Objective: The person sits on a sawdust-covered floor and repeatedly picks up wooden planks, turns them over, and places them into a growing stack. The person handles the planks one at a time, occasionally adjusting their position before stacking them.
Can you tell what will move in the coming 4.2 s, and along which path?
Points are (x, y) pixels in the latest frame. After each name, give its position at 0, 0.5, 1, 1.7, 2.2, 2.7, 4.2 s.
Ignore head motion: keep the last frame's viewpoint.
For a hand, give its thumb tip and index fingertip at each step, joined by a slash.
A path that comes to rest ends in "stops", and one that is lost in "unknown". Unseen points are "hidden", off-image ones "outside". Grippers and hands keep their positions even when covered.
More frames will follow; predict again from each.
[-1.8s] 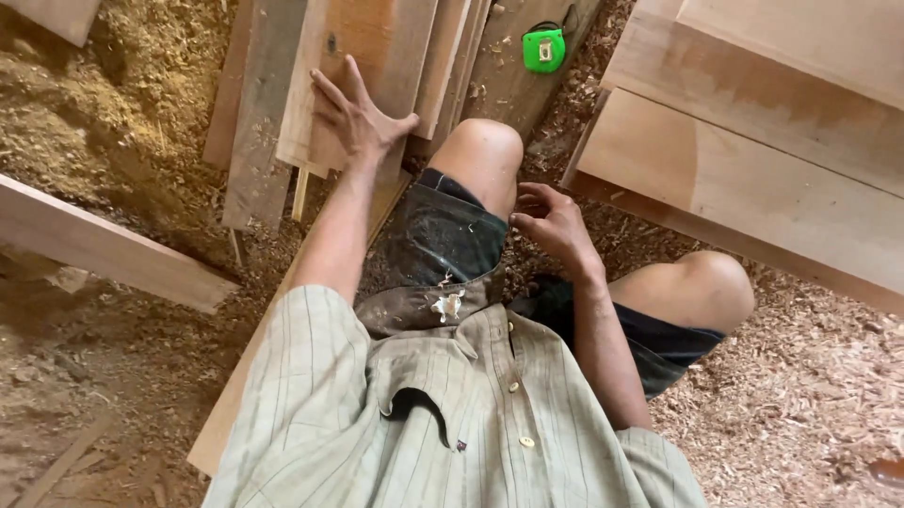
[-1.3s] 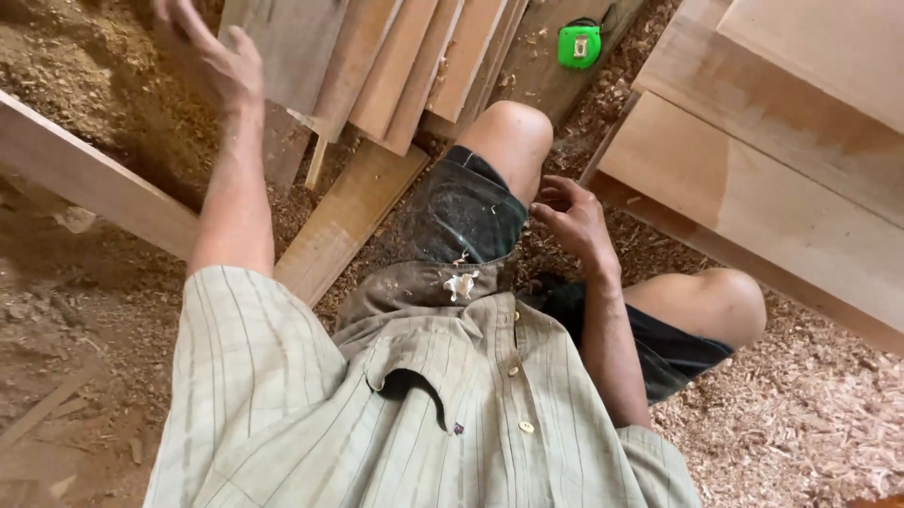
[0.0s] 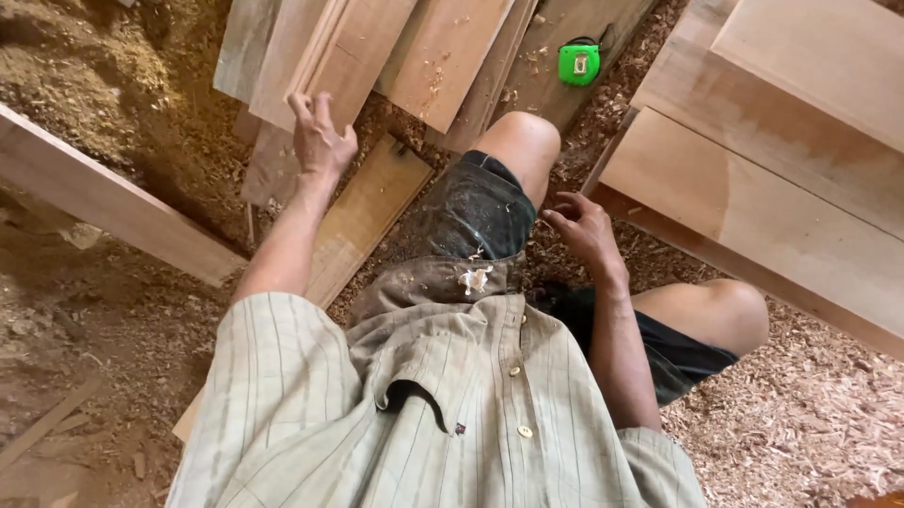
light tan wooden plank: (353, 59) (346, 52) (417, 14) outside stops
reddish-brown wooden plank: (428, 74) (428, 74) (428, 74) (408, 55) outside stops
smooth two-tone wooden plank: (449, 59) (449, 59) (449, 59) (449, 59) (461, 46) (426, 40) (772, 206)
left hand: (343, 125)/(320, 100) (359, 115)/(332, 67) (387, 103)/(376, 55) (381, 136)/(368, 96) (471, 129)/(431, 57) (400, 78)/(403, 79) (547, 124)/(579, 140)
right hand: (545, 211)/(554, 195) (557, 212)/(568, 197) (572, 207)/(578, 202) (576, 204)/(574, 207) (579, 203)/(578, 202) (575, 199)/(573, 201) (823, 232)/(794, 217)

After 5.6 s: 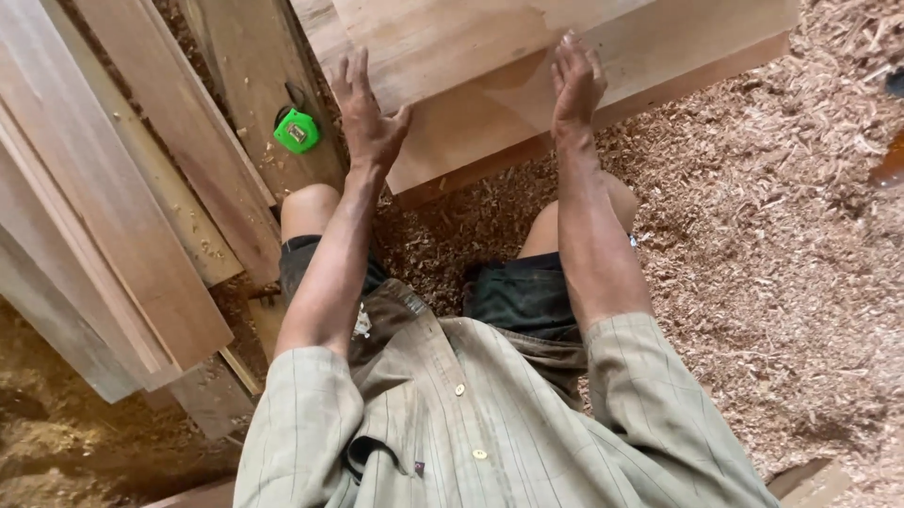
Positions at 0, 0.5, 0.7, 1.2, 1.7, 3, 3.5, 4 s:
smooth two-tone wooden plank: (494, 35) (482, 43) (480, 39) (508, 15) (526, 11) outside (539, 39) (527, 35)
left hand: (405, 105)/(365, 51) (410, 114)/(373, 22) (405, 108)/(375, 18) (403, 105)/(373, 19) (428, 101)/(403, 6) (413, 97)/(405, 12) (399, 141)/(390, 51) (406, 136)/(388, 57)
right hand: (566, 41)/(592, 49) (549, 45)/(579, 36) (554, 13)/outside outside outside outside unknown

